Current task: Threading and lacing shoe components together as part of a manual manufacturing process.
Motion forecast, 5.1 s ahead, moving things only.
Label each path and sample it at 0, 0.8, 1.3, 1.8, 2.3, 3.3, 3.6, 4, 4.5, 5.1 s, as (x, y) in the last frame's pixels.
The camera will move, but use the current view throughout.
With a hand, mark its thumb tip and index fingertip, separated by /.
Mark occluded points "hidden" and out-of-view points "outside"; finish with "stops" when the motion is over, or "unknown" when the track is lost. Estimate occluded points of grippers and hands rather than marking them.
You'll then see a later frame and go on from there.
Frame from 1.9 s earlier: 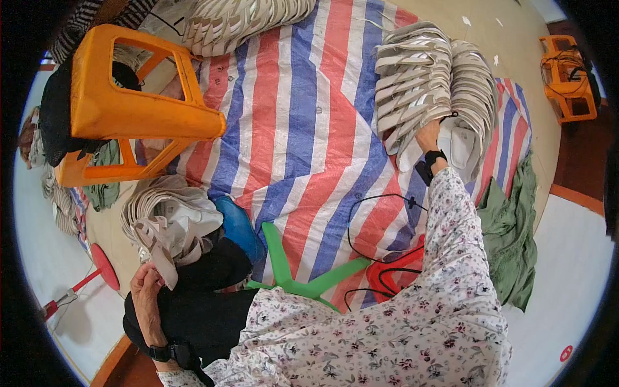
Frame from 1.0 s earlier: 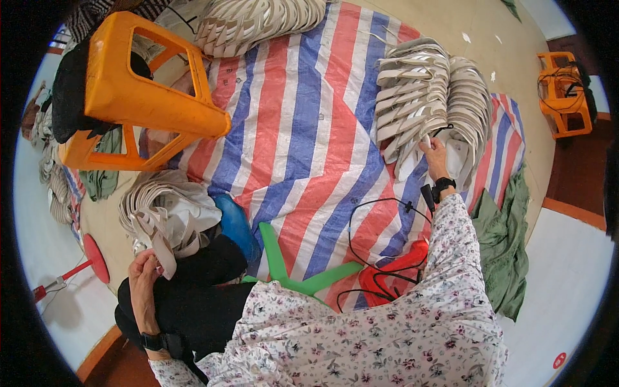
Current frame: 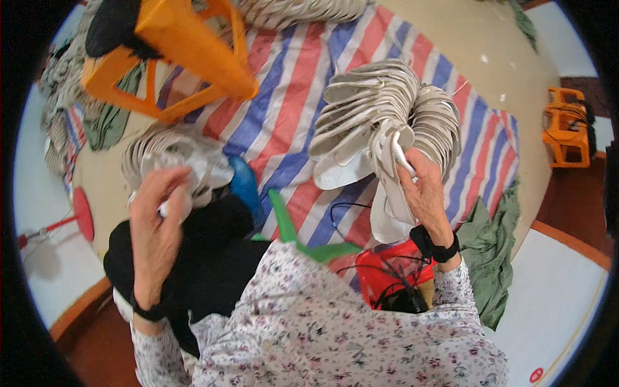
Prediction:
bundle of beige shoe uppers: (392, 131) (344, 157) (341, 158) (344, 155) (345, 156) (340, 158) (346, 152) (356, 141) (364, 140) (420, 95)
left hand: (184, 190)/(191, 174) (319, 183)/(320, 164) (327, 163)/(326, 160) (323, 165)/(323, 162) (321, 163)/(323, 164) (323, 164)/(322, 161) (322, 176)/(321, 175) (310, 201)/(305, 190) (298, 190)/(296, 159) (341, 125)/(342, 95)
right hand: (399, 166)/(401, 163) (348, 177)/(339, 173) (353, 168)/(344, 167) (350, 166)/(341, 165) (349, 167)/(340, 165) (348, 166)/(339, 168) (343, 174)/(337, 179) (358, 182)/(350, 183) (373, 176)/(371, 172) (469, 139)/(464, 126)

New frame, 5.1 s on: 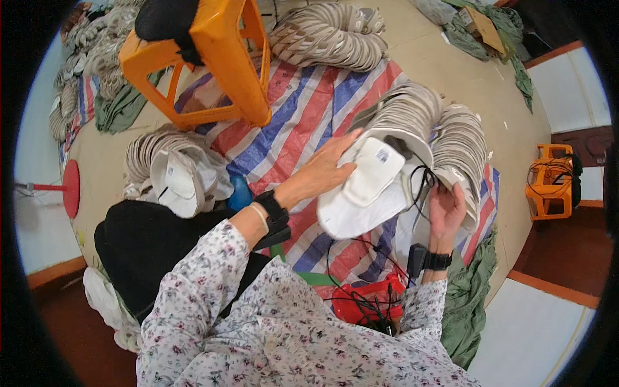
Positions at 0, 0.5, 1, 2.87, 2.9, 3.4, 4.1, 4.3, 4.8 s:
bundle of beige shoe uppers: (418, 150) (386, 143) stops
bundle of beige shoe uppers: (174, 172) (174, 172) (174, 172) (160, 179) (162, 181) (156, 176) (143, 163) stops
left hand: (349, 165)/(354, 140) (263, 278)/(279, 258) (115, 257)/(121, 236) (130, 241)/(138, 232) (128, 240)/(137, 231) (101, 251)/(109, 240) (122, 256)/(98, 241) (136, 280)/(109, 264) (157, 313)/(125, 294)
right hand: (454, 192)/(451, 180) (322, 185)/(317, 182) (202, 188)/(208, 163) (150, 194)/(144, 191) (154, 196)/(148, 192) (196, 199)/(196, 199) (219, 200)/(221, 206) (216, 200)/(216, 205) (205, 205)/(199, 199)

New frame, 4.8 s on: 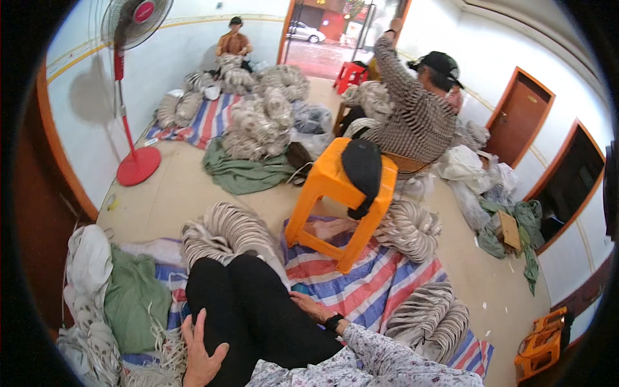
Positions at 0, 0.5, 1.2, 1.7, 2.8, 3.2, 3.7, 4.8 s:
left hand: (229, 347)/(203, 313) (233, 345)/(203, 310) (188, 307)/(192, 298) (186, 305)/(198, 304) (183, 297)/(188, 293) (178, 301)/(189, 297) (184, 299)/(191, 298) (215, 268)/(209, 255)
right hand: (293, 302)/(287, 295) (302, 301)/(297, 297) (271, 321)/(274, 289) (270, 319)/(273, 288) (268, 316)/(270, 286) (267, 316)/(270, 285) (269, 317)/(270, 286) (266, 310)/(258, 280)

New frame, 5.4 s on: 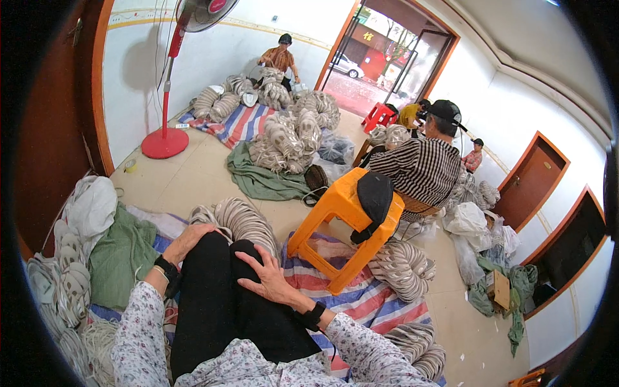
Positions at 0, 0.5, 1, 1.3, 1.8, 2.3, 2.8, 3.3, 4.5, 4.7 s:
left hand: (213, 227)/(220, 238) (193, 244)/(201, 244) (189, 246)/(191, 255) (179, 251)/(188, 255) (176, 257)/(186, 260) (181, 254)/(191, 257) (188, 253)/(197, 260) (179, 254)/(189, 259) (182, 267)/(189, 262) (186, 269)/(191, 266)

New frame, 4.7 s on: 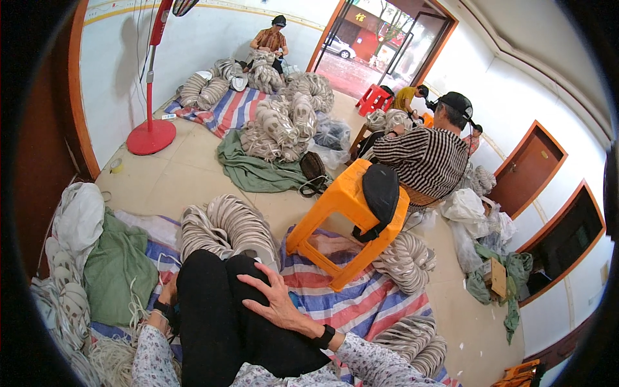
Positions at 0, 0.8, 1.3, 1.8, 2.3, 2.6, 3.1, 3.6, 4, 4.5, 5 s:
left hand: (183, 277)/(188, 272) (189, 281)/(190, 271) (170, 274)/(179, 276) (186, 266)/(198, 267) (163, 274)/(172, 269) (174, 272)/(182, 272) (176, 270)/(186, 269) (180, 264)/(188, 264) (174, 267)/(185, 265) (170, 259)/(184, 261) (174, 277)/(180, 272)

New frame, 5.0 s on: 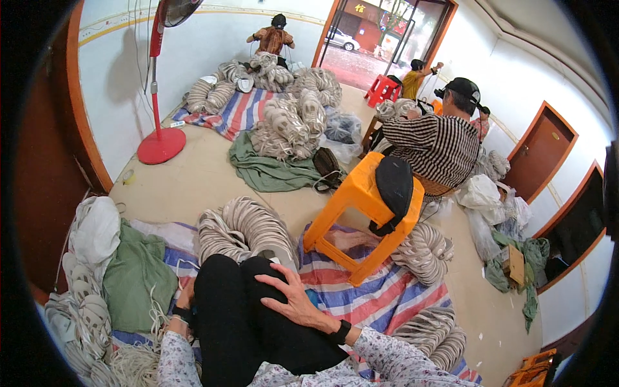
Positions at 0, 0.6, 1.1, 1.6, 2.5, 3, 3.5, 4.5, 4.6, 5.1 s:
left hand: (198, 279)/(204, 275) (200, 282)/(204, 285) (197, 272)/(206, 266) (205, 278)/(210, 277) (210, 278)/(215, 274) (205, 284)/(207, 277) (168, 259)/(176, 264) (185, 278)/(185, 270) (179, 279)/(180, 271) (187, 273)/(186, 265)
right hand: (266, 300)/(262, 277) (269, 297)/(265, 274) (269, 298)/(265, 275) (270, 299)/(266, 276) (273, 296)/(270, 273) (271, 300)/(266, 276) (287, 291)/(283, 281) (267, 271)/(266, 269) (266, 272)/(263, 269) (256, 268)/(257, 264)

